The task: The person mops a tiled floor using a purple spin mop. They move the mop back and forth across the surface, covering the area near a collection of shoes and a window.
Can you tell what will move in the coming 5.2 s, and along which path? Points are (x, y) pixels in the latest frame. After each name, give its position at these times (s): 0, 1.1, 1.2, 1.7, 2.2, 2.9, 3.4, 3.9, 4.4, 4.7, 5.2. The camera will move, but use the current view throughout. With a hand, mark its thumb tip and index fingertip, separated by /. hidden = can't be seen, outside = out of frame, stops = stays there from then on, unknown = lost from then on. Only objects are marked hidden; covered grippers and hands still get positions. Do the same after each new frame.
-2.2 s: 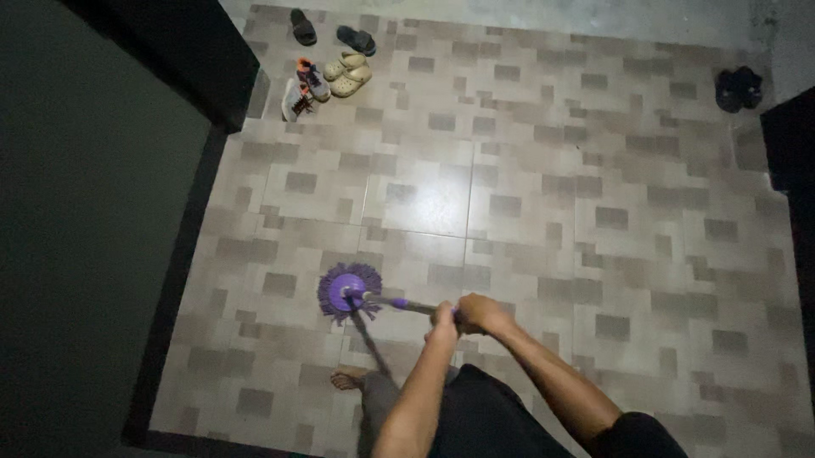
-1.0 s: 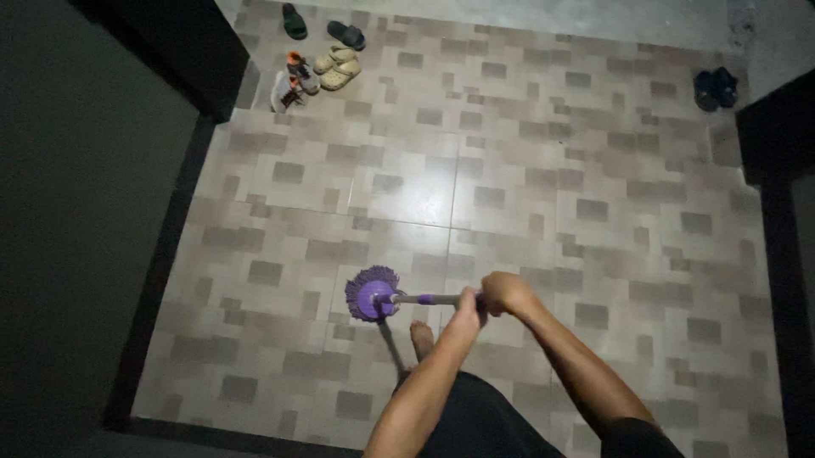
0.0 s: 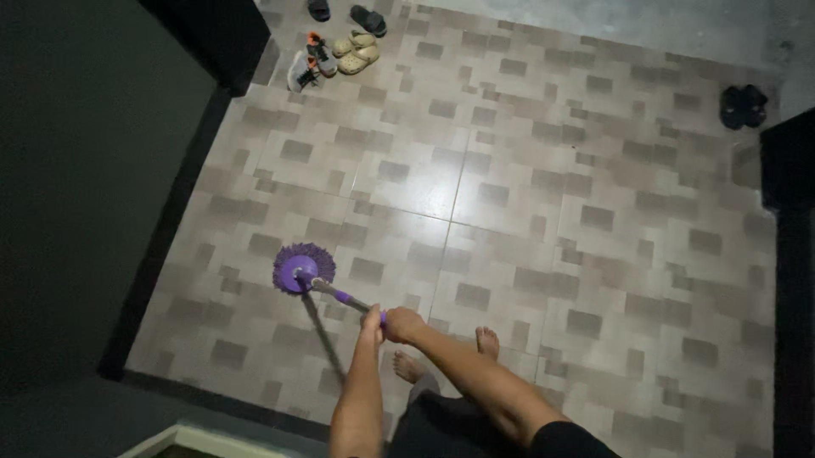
purple spin mop: (317, 282) (411, 280) (393, 276) (371, 261) (475, 274) (387, 235) (413, 227) (498, 250) (438, 203) (437, 203) (504, 264)
left hand: (378, 292)/(380, 296) (479, 293)/(481, 299) (456, 291)/(457, 298) (435, 276)/(438, 279) (551, 288)/(556, 296) (435, 255)/(432, 267) (486, 249)/(487, 252) (569, 288)/(569, 291) (480, 236)/(481, 243) (490, 243)/(493, 250) (595, 281)/(599, 283)
right hand: (393, 330)/(395, 330) (497, 334)/(506, 324) (469, 333)/(473, 327) (449, 309)/(452, 311) (580, 321)/(587, 318) (440, 291)/(443, 292) (501, 282)/(502, 282) (598, 328)/(598, 323) (484, 266)/(484, 267) (504, 278)/(501, 273) (642, 310)/(630, 306)

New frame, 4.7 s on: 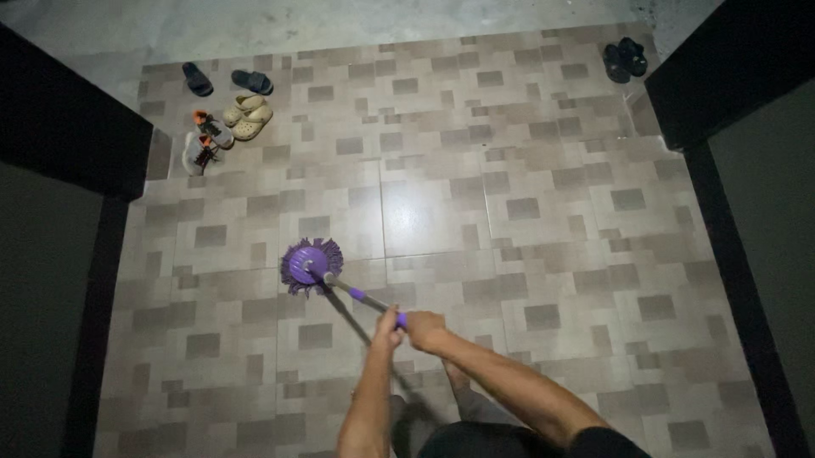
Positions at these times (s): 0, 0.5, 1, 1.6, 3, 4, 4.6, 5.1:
purple spin mop: (327, 277) (409, 320) (343, 334) (255, 340) (274, 385) (327, 388) (278, 412) (382, 409)
left hand: (396, 298)/(402, 303) (506, 306)/(511, 306) (422, 322)/(427, 326) (319, 337)/(326, 339) (325, 371)/(332, 366) (394, 366)/(406, 370) (350, 394)/(366, 393) (470, 383)/(479, 383)
right hand: (414, 334)/(412, 328) (546, 333)/(536, 331) (459, 354)/(452, 351) (341, 382)/(354, 376) (361, 404)/(367, 399) (420, 416)/(428, 405) (382, 433)/(391, 424) (512, 437)/(513, 429)

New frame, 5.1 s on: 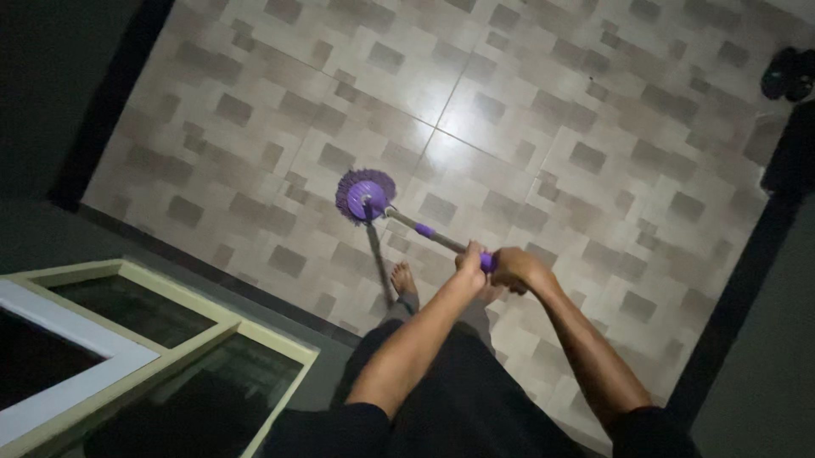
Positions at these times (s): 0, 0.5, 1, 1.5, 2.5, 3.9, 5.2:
purple spin mop: (388, 211) (307, 191) (333, 203) (355, 213) (324, 207) (226, 163) (146, 102)
left hand: (470, 239)/(476, 243) (366, 211)/(374, 218) (428, 232)/(431, 234) (431, 244)/(438, 252) (411, 232)/(420, 237) (305, 194)/(316, 197) (215, 146)/(226, 155)
right hand: (492, 281)/(495, 277) (367, 264)/(376, 257) (439, 272)/(440, 273) (448, 289)/(456, 288) (429, 277)/(430, 271) (309, 237)/(320, 240) (187, 175)/(200, 182)

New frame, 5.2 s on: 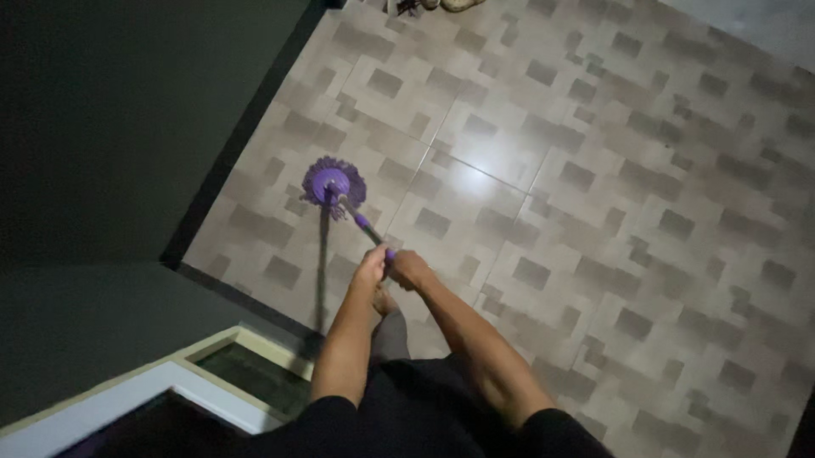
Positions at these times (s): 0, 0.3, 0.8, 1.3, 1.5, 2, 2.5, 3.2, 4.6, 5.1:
purple spin mop: (344, 201) (338, 192) (416, 248) (409, 241) (363, 215) (306, 169) (381, 233) (330, 192) (353, 214) (290, 173)
left hand: (391, 237)/(398, 244) (391, 231)/(395, 233) (486, 265)/(494, 273) (470, 263)/(472, 269) (421, 243)/(428, 252) (349, 194)/(358, 201) (439, 268)/(444, 279) (361, 224)/(372, 239) (410, 257)/(417, 264) (327, 202)/(338, 211)
right hand: (387, 272)/(396, 278) (389, 266)/(398, 271) (489, 307)/(500, 306) (469, 309)/(484, 314) (412, 290)/(424, 294) (334, 238)/(347, 241) (430, 312)/(444, 319) (338, 272)/(343, 259) (404, 295)/(415, 296) (323, 251)/(334, 241)

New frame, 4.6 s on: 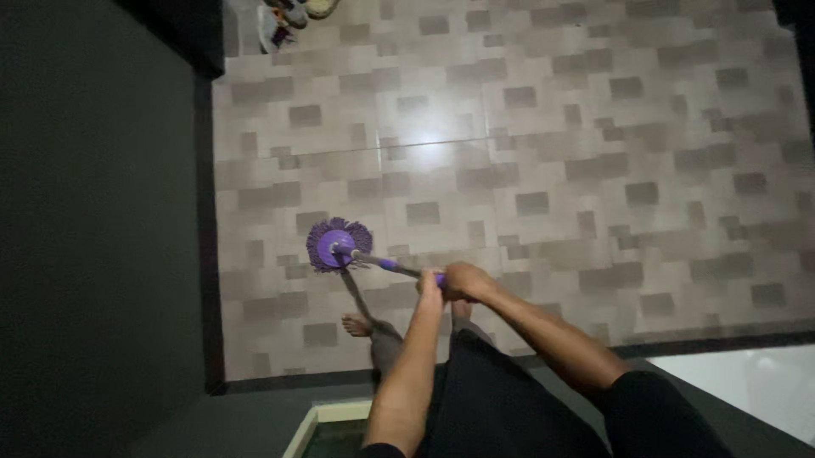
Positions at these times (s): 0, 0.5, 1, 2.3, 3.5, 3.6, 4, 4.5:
purple spin mop: (357, 256) (280, 254) (385, 258) (310, 277) (290, 235) (284, 233) (350, 240) (364, 233)
left hand: (428, 261)/(437, 264) (328, 260)/(341, 261) (470, 242)/(478, 243) (379, 260)/(392, 259) (340, 253)/(342, 264) (339, 250)/(342, 261) (426, 243)/(427, 245) (430, 245)/(437, 251)
right hand: (447, 299)/(457, 293) (351, 303)/(354, 288) (506, 277)/(510, 273) (406, 295)/(405, 287) (349, 310)/(350, 300) (341, 304)/(350, 296) (446, 280)/(450, 280) (435, 286)/(440, 280)

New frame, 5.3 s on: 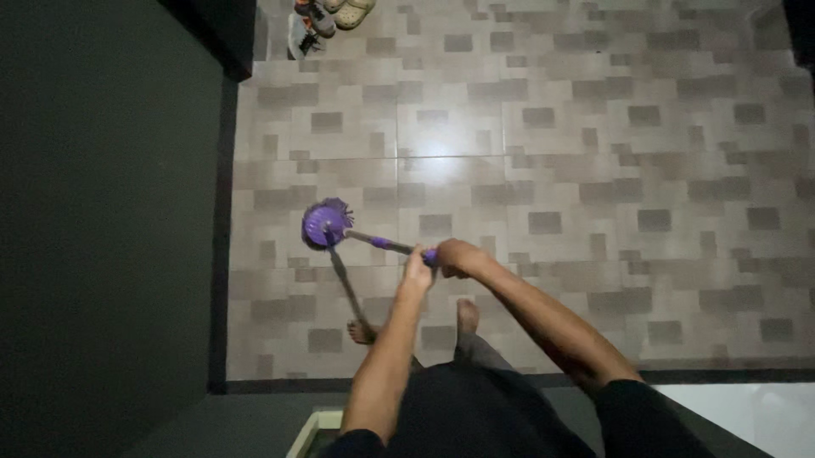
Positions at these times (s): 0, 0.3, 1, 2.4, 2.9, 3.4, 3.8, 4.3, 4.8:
purple spin mop: (348, 233) (411, 263) (312, 274) (385, 240) (303, 194) (341, 220) (355, 224) (293, 176) (332, 210)
left hand: (423, 233)/(435, 235) (497, 252)/(506, 254) (380, 259)/(388, 262) (444, 252)/(448, 259) (351, 226)/(358, 232) (411, 254)/(415, 261) (417, 264)/(417, 269) (328, 208)/(336, 215) (398, 249)/(403, 253)
right hand: (452, 271)/(453, 270) (536, 288)/(541, 284) (384, 307)/(401, 301) (446, 292)/(461, 287) (349, 260)/(353, 264) (412, 293)/(416, 283) (408, 304)/(417, 306) (319, 251)/(329, 250) (401, 289)/(407, 290)

